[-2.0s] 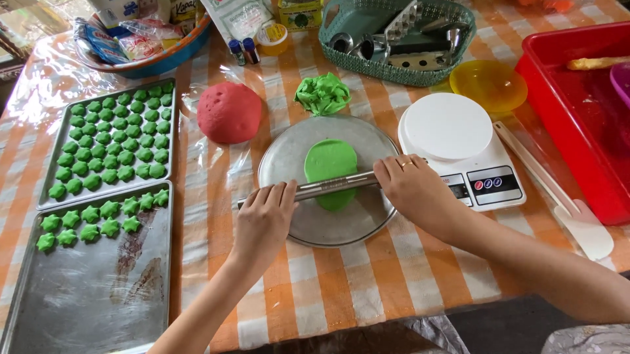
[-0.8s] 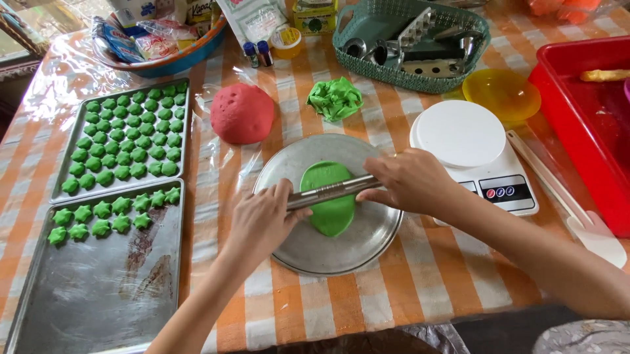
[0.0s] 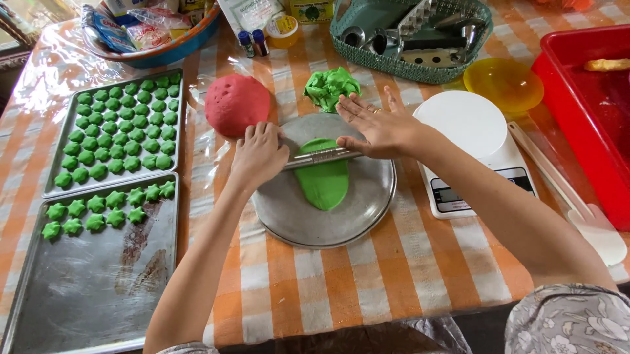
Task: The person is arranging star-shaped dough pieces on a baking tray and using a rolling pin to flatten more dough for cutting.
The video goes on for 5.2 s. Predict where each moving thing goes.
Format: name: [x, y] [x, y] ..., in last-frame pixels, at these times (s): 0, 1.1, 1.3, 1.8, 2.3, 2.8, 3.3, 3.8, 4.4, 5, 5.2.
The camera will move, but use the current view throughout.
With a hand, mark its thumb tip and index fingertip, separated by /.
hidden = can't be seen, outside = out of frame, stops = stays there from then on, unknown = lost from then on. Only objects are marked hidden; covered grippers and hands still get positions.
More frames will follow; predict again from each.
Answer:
steel rolling pin: [320, 156] [332, 183] [324, 170] [317, 148] [324, 153] [332, 178] [332, 185] [336, 191] [318, 161] [326, 160] [325, 159]
left hand: [282, 150]/[283, 140] [304, 201]/[287, 176] [289, 160]/[286, 158] [276, 125]/[272, 133] [283, 140]/[279, 148] [304, 207]/[285, 175] [307, 210]/[280, 189] [294, 210]/[283, 193] [296, 134]/[289, 119] [295, 158]/[286, 141] [296, 156]/[284, 135]
right hand: [334, 142]/[337, 109] [356, 190]/[373, 173] [342, 157]/[369, 161] [338, 115]/[360, 132] [347, 140]/[365, 144] [375, 215]/[371, 165] [369, 198]/[373, 164] [373, 205]/[374, 176] [331, 149]/[341, 107] [336, 159]/[340, 113] [335, 156]/[339, 107]

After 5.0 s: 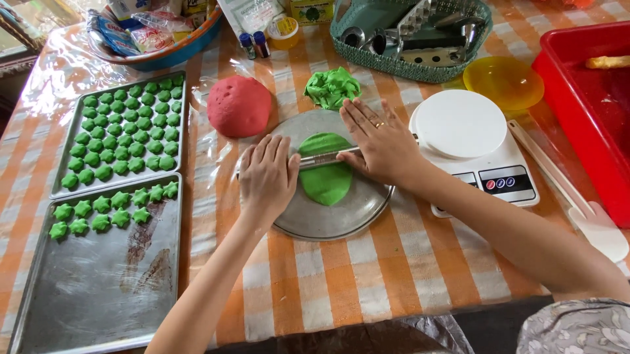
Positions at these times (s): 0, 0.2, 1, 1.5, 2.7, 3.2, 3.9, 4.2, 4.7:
steel rolling pin: [327, 158] [326, 157] [321, 145] [332, 172] [332, 188] [340, 193] [330, 180] [322, 160] [324, 148]
left hand: [296, 156]/[287, 140] [298, 155]/[286, 134] [289, 131]/[285, 132] [310, 211]/[288, 174] [314, 216]/[287, 186] [301, 215]/[286, 205] [299, 174]/[286, 154] [286, 137]/[279, 128] [281, 95]/[282, 94]
right hand: [337, 157]/[341, 111] [336, 154]/[339, 106] [330, 138]/[330, 101] [351, 213]/[348, 163] [370, 187]/[367, 175] [381, 193]/[376, 186] [345, 179]/[349, 136] [330, 131]/[339, 97] [334, 100]/[338, 72]

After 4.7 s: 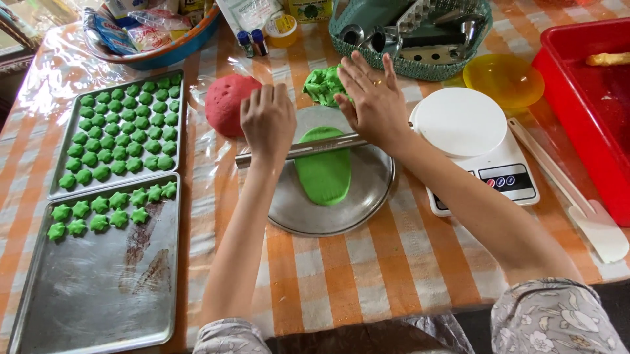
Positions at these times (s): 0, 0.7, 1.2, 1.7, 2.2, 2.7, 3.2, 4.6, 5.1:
steel rolling pin: [324, 146] [330, 169] [320, 130] [327, 161] [330, 175] [322, 133] [320, 143] [552, 50] hidden
left hand: [281, 92]/[282, 92] [308, 173]/[291, 146] [275, 80]/[271, 73] [302, 172]/[286, 143] [310, 210]/[290, 170] [282, 108]/[277, 98] [281, 135]/[277, 146] [269, 195]/[265, 167] [278, 194]/[270, 178]
right hand: [334, 97]/[338, 69] [346, 185]/[350, 137] [326, 91]/[336, 51] [347, 179]/[346, 136] [355, 207]/[351, 163] [326, 107]/[335, 77] [340, 147]/[361, 135] [570, 98]/[592, 75] unknown

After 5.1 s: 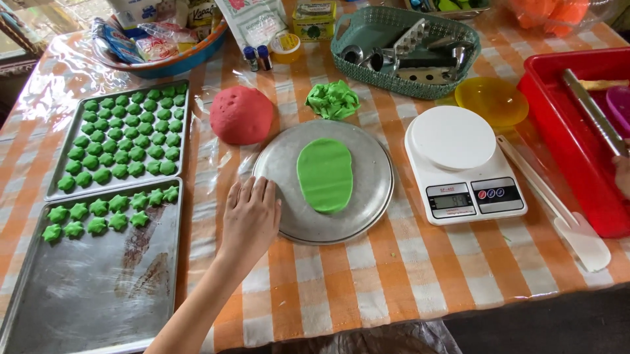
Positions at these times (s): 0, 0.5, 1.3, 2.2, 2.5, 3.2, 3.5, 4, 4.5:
metal dough cutter with black handle: [411, 37] [411, 37] [418, 35] [336, 122] [334, 153] [331, 165] [328, 168] stops
left hand: [280, 199]/[273, 184] [279, 202]/[273, 183] [279, 200]/[274, 181] [285, 196]/[287, 175] [305, 146]/[305, 133] [327, 145]/[318, 126] [325, 148]/[315, 129] [324, 150]/[316, 130] [327, 151]/[314, 135]

